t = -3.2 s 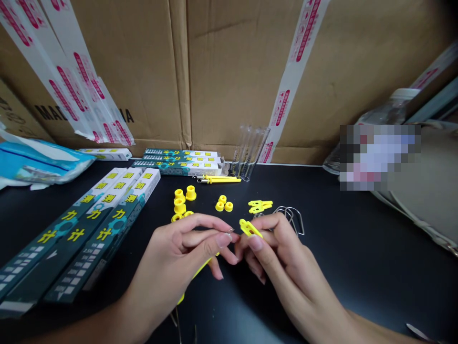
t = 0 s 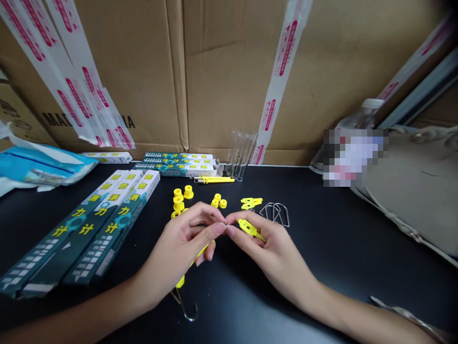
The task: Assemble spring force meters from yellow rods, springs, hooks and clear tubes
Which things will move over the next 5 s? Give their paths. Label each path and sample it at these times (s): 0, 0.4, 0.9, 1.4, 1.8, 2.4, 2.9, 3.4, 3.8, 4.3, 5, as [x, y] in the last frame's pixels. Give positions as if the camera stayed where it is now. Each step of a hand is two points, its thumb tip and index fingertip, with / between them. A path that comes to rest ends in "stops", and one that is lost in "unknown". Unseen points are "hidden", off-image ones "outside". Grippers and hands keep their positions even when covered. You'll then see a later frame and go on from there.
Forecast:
yellow rod with spring and hook: [201, 252] [197, 257] [201, 256] [194, 245] [191, 245] [190, 243] [191, 246] [191, 247] [190, 246] [191, 245] [189, 242]
flat yellow plastic hanger piece: [250, 228] [253, 227] [255, 230] [257, 230] [256, 230] [253, 232] [252, 239] [252, 240] [254, 237] [253, 231] [247, 224]
left hand: [233, 223]/[224, 226] [235, 233]/[223, 224] [230, 234]/[227, 228] [225, 235]/[228, 231] [225, 236]/[228, 231] [216, 233]/[227, 228] [216, 236]/[226, 226] [215, 235]/[222, 231] [216, 236]/[224, 227] [220, 238]/[224, 235] [213, 233]/[218, 233]
right hand: [226, 227]/[220, 229] [228, 224]/[222, 230] [230, 225]/[227, 239] [230, 224]/[233, 243] [228, 224]/[231, 243] [227, 232]/[224, 235] [234, 238]/[225, 231] [233, 240]/[223, 230] [231, 235]/[224, 233] [229, 228]/[226, 242] [234, 224]/[235, 242]

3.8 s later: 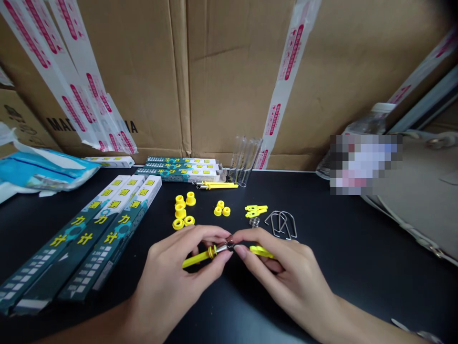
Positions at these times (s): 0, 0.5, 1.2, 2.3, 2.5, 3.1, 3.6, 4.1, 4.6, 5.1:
yellow rod with spring and hook: [192, 260] [193, 258] [191, 254] [184, 252] [183, 251] [185, 247] stops
flat yellow plastic hanger piece: [261, 251] [260, 245] [253, 236] [251, 251] [251, 271] [248, 255] [240, 261] stops
left hand: [220, 248]/[228, 240] [224, 251]/[228, 248] [217, 245]/[222, 245] [207, 261]/[220, 279] [206, 261]/[215, 281] [211, 258]/[213, 281] [215, 257]/[217, 284] [216, 258]/[220, 282] [213, 256]/[219, 278] [213, 255]/[219, 281]
right hand: [236, 249]/[228, 245] [233, 241]/[230, 255] [239, 236]/[239, 256] [234, 253]/[241, 273] [230, 286]/[229, 287] [247, 259]/[226, 239] [238, 265]/[228, 269] [235, 267]/[226, 271] [229, 267]/[227, 276] [237, 264]/[232, 281]

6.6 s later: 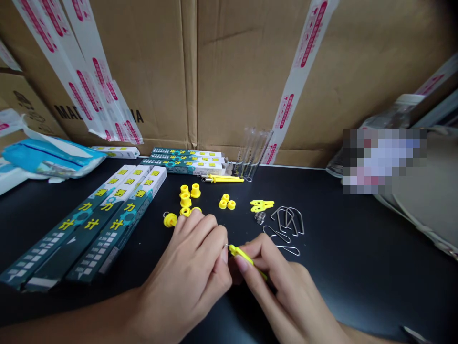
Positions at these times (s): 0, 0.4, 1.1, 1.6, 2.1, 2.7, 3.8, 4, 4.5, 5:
yellow rod with spring and hook: [195, 234] [195, 233] [191, 237] [190, 236] [191, 238] [191, 239] [193, 239] [193, 239] [195, 241] [197, 252]
flat yellow plastic hanger piece: [246, 259] [245, 274] [248, 266] [248, 265] [248, 267] [248, 268] [257, 251] [255, 257] [258, 258] [266, 234]
left hand: [218, 246]/[222, 273] [217, 245]/[220, 272] [219, 253]/[223, 272] [217, 251]/[222, 271] [216, 255]/[222, 274] [217, 257]/[222, 278] [220, 250]/[226, 269] [218, 251]/[224, 270] [219, 252]/[223, 274] [223, 275]/[230, 295]
right hand: [242, 261]/[236, 276] [240, 271]/[237, 285] [241, 265]/[242, 279] [244, 265]/[245, 283] [243, 269]/[241, 284] [240, 270]/[240, 285] [245, 255]/[236, 254] [235, 260]/[229, 259] [235, 261]/[232, 266] [248, 235]/[252, 242]

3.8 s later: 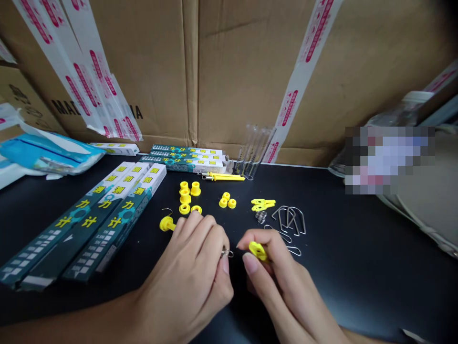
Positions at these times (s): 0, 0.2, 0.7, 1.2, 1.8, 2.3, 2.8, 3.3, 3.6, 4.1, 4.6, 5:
yellow rod with spring and hook: [192, 238] [192, 238] [194, 240] [196, 251] [190, 246] [195, 246] [191, 244] [192, 246] [191, 246] [191, 255] [187, 247] [188, 245]
flat yellow plastic hanger piece: [258, 251] [256, 258] [259, 258] [267, 234] [263, 270] [266, 263] [267, 246] [264, 241] [265, 239] [260, 234] [247, 244] [250, 247]
left hand: [220, 250]/[226, 269] [218, 251]/[224, 270] [219, 252]/[223, 274] [222, 275]/[230, 295] [218, 258]/[221, 275] [220, 260]/[229, 278] [228, 253]/[233, 261] [228, 246]/[230, 259] [233, 250]/[230, 263] [223, 245]/[228, 239] [216, 245]/[228, 256] [217, 248]/[229, 251]
right hand: [246, 255]/[236, 254] [236, 261]/[230, 260] [235, 261]/[232, 266] [249, 234]/[252, 242] [241, 264]/[223, 254] [242, 257]/[235, 261] [235, 241]/[239, 264] [232, 244]/[259, 268] [234, 241]/[260, 268] [238, 234]/[224, 236] [251, 242]/[224, 238] [242, 247]/[237, 248]

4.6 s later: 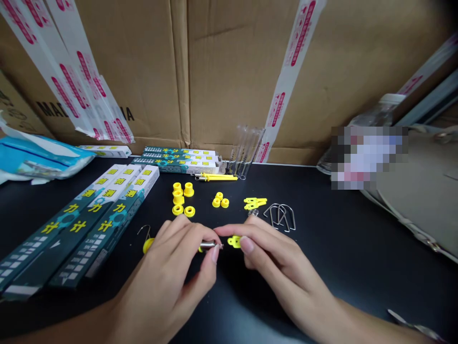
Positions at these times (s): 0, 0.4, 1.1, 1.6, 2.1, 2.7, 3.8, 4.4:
yellow rod with spring and hook: [179, 247] [180, 245] [189, 247] [178, 260] [188, 265] [189, 259] stops
flat yellow plastic hanger piece: [238, 242] [240, 245] [233, 244] [242, 235] [232, 232] [230, 234] stops
left hand: [208, 244]/[220, 254] [209, 247]/[221, 250] [216, 235]/[222, 231] [226, 225]/[220, 221] [230, 234]/[222, 231] [226, 237]/[220, 233] [230, 237]/[221, 235] [228, 235]/[220, 237]
right hand: [241, 240]/[215, 236] [233, 245]/[228, 245] [234, 240]/[225, 231] [243, 233]/[232, 228] [234, 231]/[222, 230] [222, 241]/[227, 245] [223, 240]/[229, 248] [222, 242]/[224, 252]

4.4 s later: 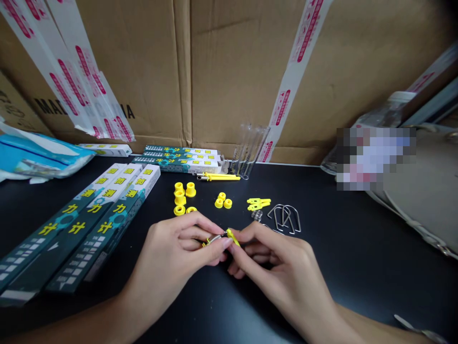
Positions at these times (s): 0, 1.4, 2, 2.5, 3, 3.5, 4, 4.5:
flat yellow plastic hanger piece: [233, 238] [241, 235] [248, 241] [248, 237] [254, 238] [257, 239] stops
left hand: [233, 239]/[224, 239] [230, 240]/[223, 237] [228, 242]/[222, 240] [226, 246]/[221, 242] [234, 245]/[220, 229] [239, 250]/[223, 230] [236, 248]/[221, 235] [237, 251]/[221, 235]
right hand: [227, 245]/[228, 255] [232, 235]/[222, 234] [229, 239]/[223, 247] [234, 237]/[222, 233] [234, 239]/[228, 250] [233, 240]/[229, 245] stops

